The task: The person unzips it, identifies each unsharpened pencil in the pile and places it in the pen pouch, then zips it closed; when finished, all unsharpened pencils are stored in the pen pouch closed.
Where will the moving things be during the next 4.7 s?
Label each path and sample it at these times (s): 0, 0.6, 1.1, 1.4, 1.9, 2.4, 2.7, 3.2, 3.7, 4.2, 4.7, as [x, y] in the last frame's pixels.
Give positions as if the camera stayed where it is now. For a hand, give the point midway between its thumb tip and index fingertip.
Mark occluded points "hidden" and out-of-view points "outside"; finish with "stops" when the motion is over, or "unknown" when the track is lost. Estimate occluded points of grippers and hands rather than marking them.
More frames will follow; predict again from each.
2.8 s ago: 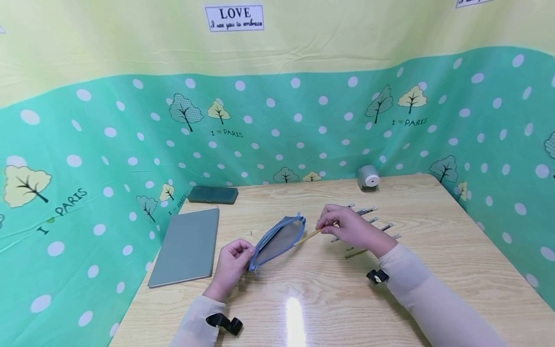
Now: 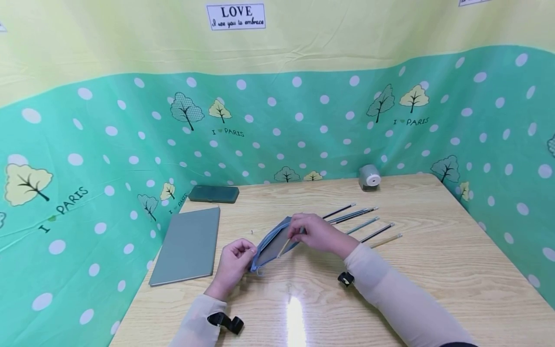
unsharpened natural wood pencil: [289, 240] [280, 243] [277, 246] [277, 246] [275, 240] stops
right hand: [288, 242] [282, 242] [279, 244] [279, 244] [280, 244] [282, 242] [286, 241] [309, 239] [341, 239] [370, 226] [378, 230]

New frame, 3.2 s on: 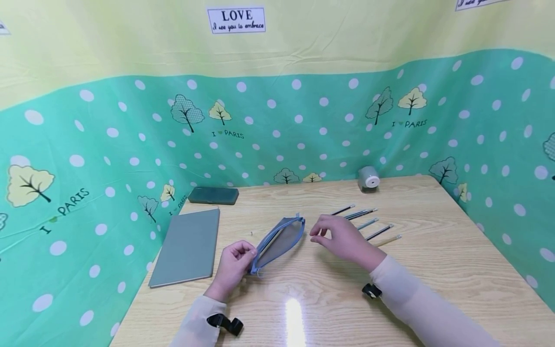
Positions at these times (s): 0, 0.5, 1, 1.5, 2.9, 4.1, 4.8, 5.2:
right hand: [308, 240] [340, 240] [369, 227] [377, 231] [380, 238] [380, 251] stops

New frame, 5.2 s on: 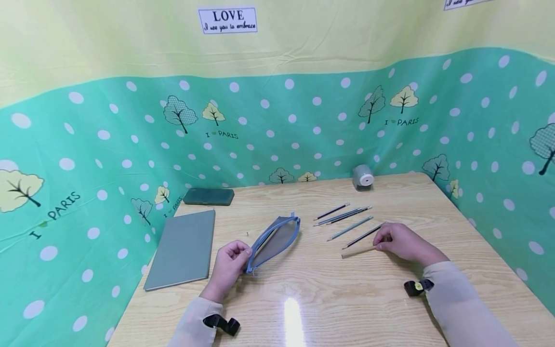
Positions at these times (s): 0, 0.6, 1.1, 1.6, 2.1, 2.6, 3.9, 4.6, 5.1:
unsharpened natural wood pencil: [370, 249] [363, 241] [352, 234] [335, 230] [317, 229] [305, 234] [280, 240] [277, 246] [271, 247]
right hand: [374, 247] [369, 242] [356, 237] [338, 231] [320, 230] [306, 234] [280, 241] [277, 246] [272, 245]

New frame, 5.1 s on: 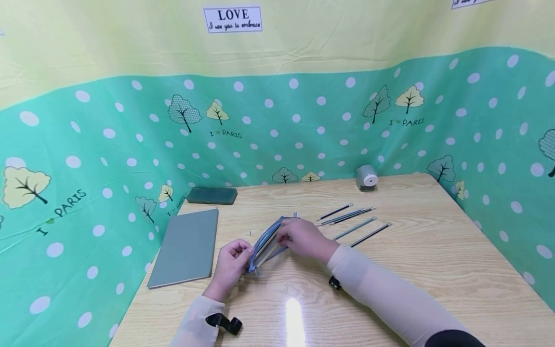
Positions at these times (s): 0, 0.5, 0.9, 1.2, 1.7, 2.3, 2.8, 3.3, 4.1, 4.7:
right hand: [275, 245] [275, 245] [275, 246] [275, 245] [272, 248] [273, 247] [278, 244] [288, 235] [301, 233] [302, 229]

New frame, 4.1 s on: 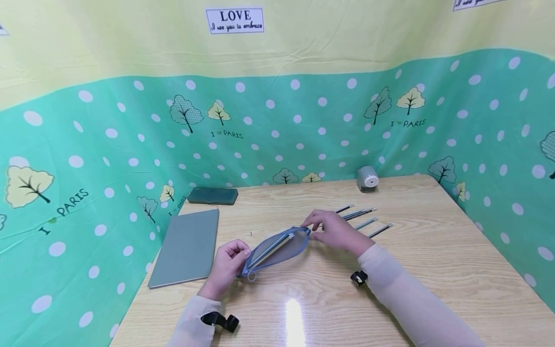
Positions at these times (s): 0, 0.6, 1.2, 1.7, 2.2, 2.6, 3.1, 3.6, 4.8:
blue mesh zip pen pouch: [277, 250] [276, 251] [279, 244] [278, 241] [279, 238] [284, 240] [286, 239] [288, 236] [294, 231]
left hand: [246, 255] [245, 254] [242, 260] [243, 253] [244, 259] [252, 266] [257, 268] [262, 263] [275, 258]
right hand: [302, 234] [303, 230] [306, 223] [306, 222] [307, 222] [309, 224] [308, 224] [309, 226] [295, 255]

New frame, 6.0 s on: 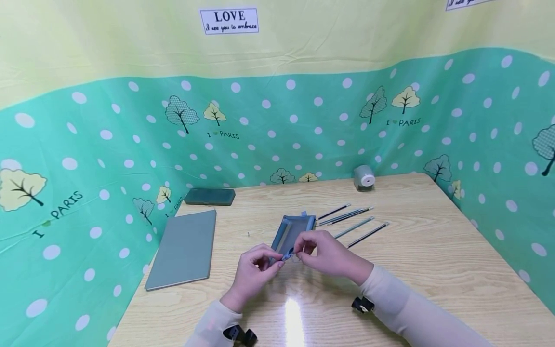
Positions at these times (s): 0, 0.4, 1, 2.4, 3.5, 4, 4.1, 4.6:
blue mesh zip pen pouch: [293, 233] [291, 233] [290, 236] [274, 249] [276, 243] stops
left hand: [278, 263] [278, 263] [274, 263] [237, 252] [229, 245] [231, 250] stops
right hand: [294, 257] [292, 254] [293, 252] [307, 237] [318, 233] [316, 236] stops

